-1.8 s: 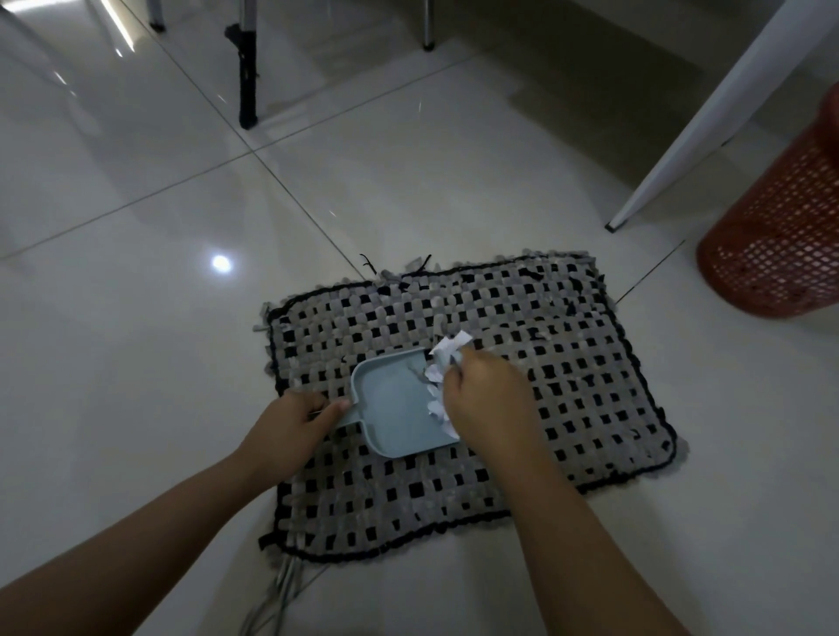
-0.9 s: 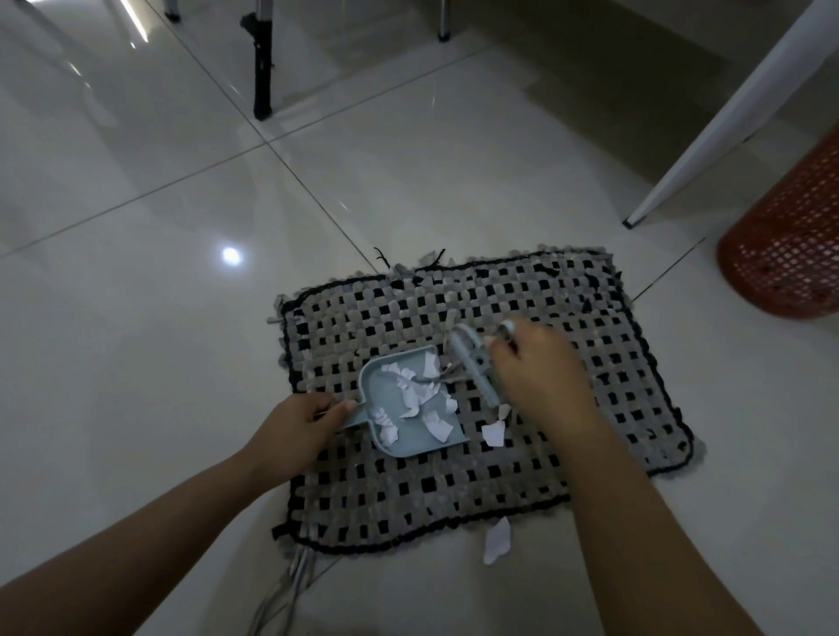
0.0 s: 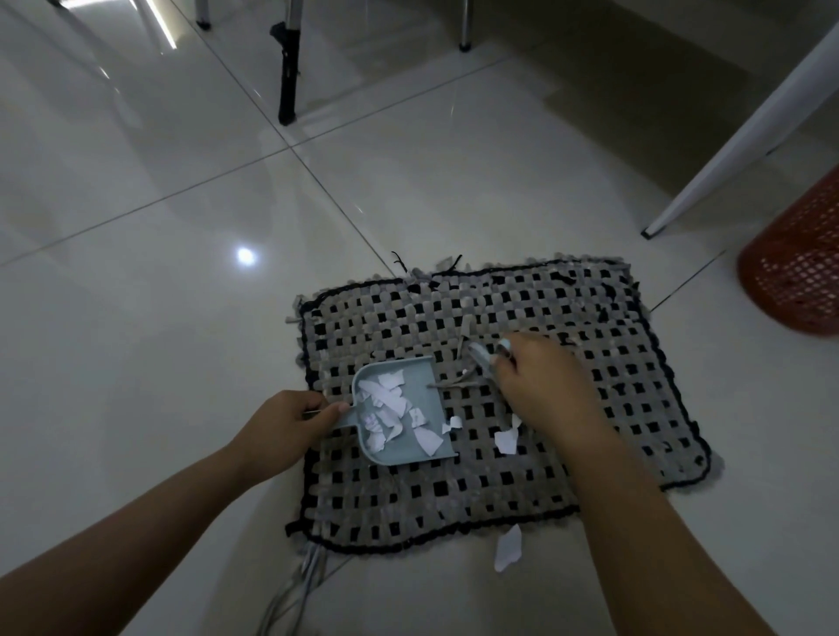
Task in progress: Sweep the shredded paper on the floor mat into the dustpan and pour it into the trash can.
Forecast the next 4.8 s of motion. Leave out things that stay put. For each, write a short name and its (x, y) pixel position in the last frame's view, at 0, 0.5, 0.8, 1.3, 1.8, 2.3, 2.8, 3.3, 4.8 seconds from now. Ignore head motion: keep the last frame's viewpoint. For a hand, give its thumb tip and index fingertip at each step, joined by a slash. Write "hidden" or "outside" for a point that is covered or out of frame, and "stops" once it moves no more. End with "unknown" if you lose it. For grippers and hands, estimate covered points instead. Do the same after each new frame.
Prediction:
light blue dustpan: (401, 412) (404, 412) (407, 413) (405, 412) (404, 412) (404, 412) (404, 412) (379, 419) (415, 477)
small light blue hand brush: (486, 359) (497, 368) (457, 387) (473, 384) (482, 391) (492, 367) (489, 382) (489, 379) (559, 518)
white shredded paper scraps: (393, 410) (396, 411) (401, 414) (401, 415) (399, 414) (399, 415) (399, 414) (372, 421) (415, 476)
left hand: (346, 400)/(315, 432) (348, 400)/(320, 435) (352, 403)/(321, 435) (349, 403)/(318, 435) (349, 401)/(319, 433) (349, 400)/(319, 432) (348, 402)/(318, 435) (321, 410)/(291, 444) (354, 484)/(319, 529)
right hand: (484, 349)/(500, 378) (503, 340)/(516, 363) (469, 348)/(483, 372) (475, 347)/(493, 372) (482, 347)/(501, 372) (498, 330)/(512, 348) (495, 348)/(510, 370) (517, 342)/(530, 375) (592, 509)/(591, 549)

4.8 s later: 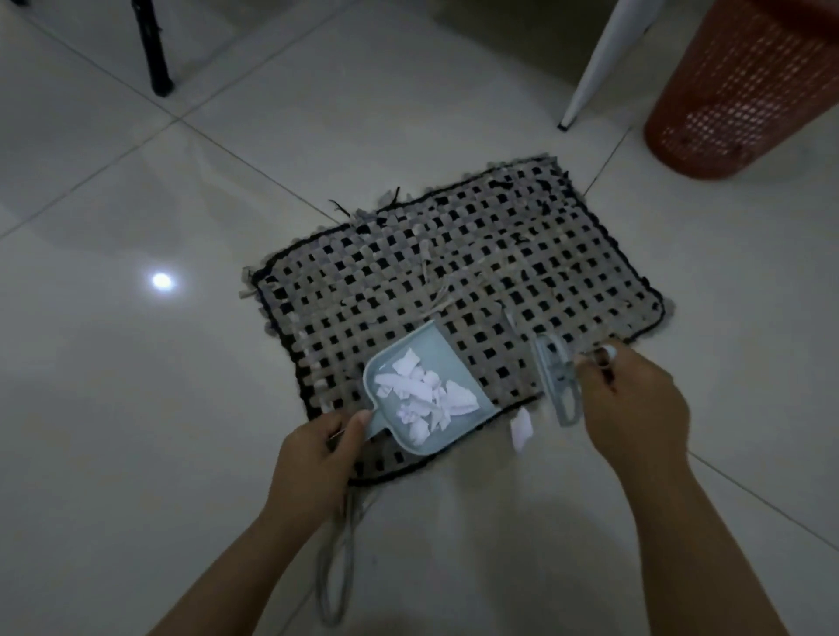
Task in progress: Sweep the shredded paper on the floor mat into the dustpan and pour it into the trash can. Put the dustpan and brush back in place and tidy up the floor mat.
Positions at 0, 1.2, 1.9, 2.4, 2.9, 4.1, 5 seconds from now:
light blue dustpan: (422, 391) (494, 361) outside outside outside (676, 164) (659, 195)
small light blue hand brush: (560, 376) (557, 320) outside outside outside (668, 164) (651, 194)
white shredded paper scraps: (421, 393) (499, 374) outside outside hidden hidden hidden
left hand: (366, 417)/(347, 465) (452, 381)/(451, 433) outside outside outside (660, 210)/(677, 204) (624, 213)/(617, 212)
right hand: (585, 359)/(593, 389) (606, 319)/(605, 341) outside outside outside (693, 201)/(678, 159) (674, 215)/(663, 190)

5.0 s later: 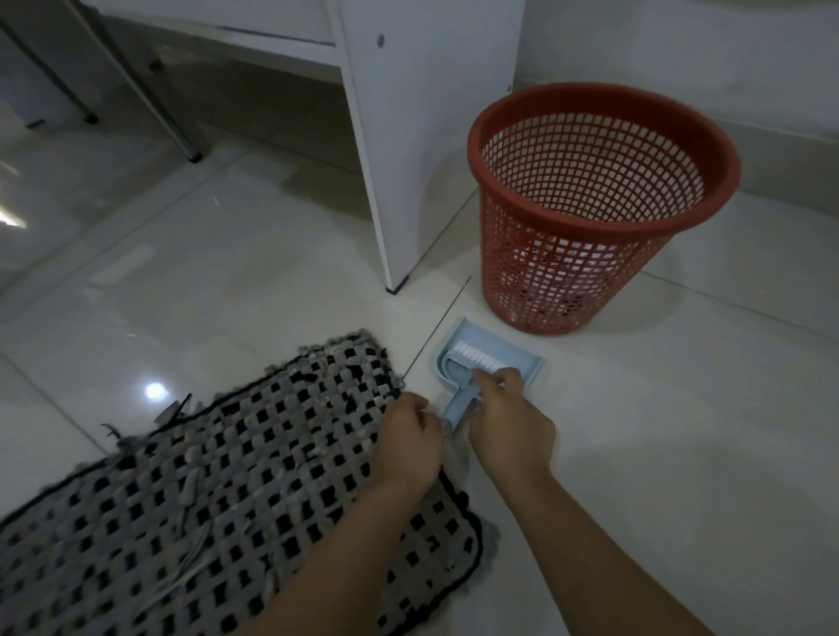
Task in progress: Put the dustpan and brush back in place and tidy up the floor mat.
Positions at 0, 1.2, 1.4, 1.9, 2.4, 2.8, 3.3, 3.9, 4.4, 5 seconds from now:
gray and black woven floor mat: (243, 514) (193, 395) (176, 384) (185, 366) (188, 324) (153, 306) (152, 296) (134, 297) (152, 292) (140, 297)
left hand: (419, 414)/(422, 405) (241, 403)/(218, 357) (219, 398)/(214, 350) (197, 395)/(185, 343) (191, 344)/(185, 298) (148, 332)/(134, 296) (146, 325)/(136, 285) (145, 348)/(140, 296) (156, 321)/(151, 283) (118, 325)/(128, 293)
right hand: (483, 407)/(472, 374) (248, 412)/(277, 365) (242, 415)/(270, 370) (202, 440)/(247, 378) (189, 383)/(238, 337) (176, 363)/(243, 335) (177, 357)/(237, 336) (111, 348)/(190, 335) (170, 346)/(224, 329) (150, 362)/(214, 349)

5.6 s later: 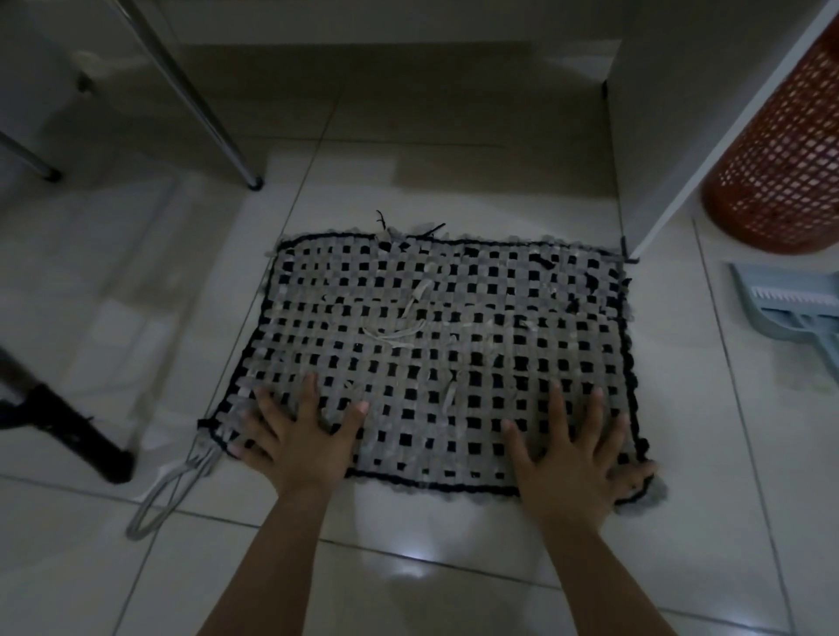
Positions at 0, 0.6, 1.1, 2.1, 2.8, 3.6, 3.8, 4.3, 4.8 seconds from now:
gray and black woven floor mat: (439, 357) (441, 372) (448, 369) (444, 377) (442, 375) (438, 398) (438, 402) (438, 384) (437, 386)
left hand: (361, 401)/(302, 369) (360, 439)/(292, 397) (349, 420)/(277, 378) (371, 435)/(311, 394) (387, 390)/(341, 348) (393, 457)/(369, 418) (392, 458)/(367, 420) (394, 446)/(368, 400) (393, 441)/(355, 390)
right hand: (508, 420)/(566, 381) (516, 447)/(573, 406) (518, 449)/(583, 409) (499, 456)/(559, 405) (453, 411)/(503, 354) (474, 476)/(514, 425) (476, 475)/(515, 426) (473, 456)/(511, 403) (472, 456)/(524, 403)

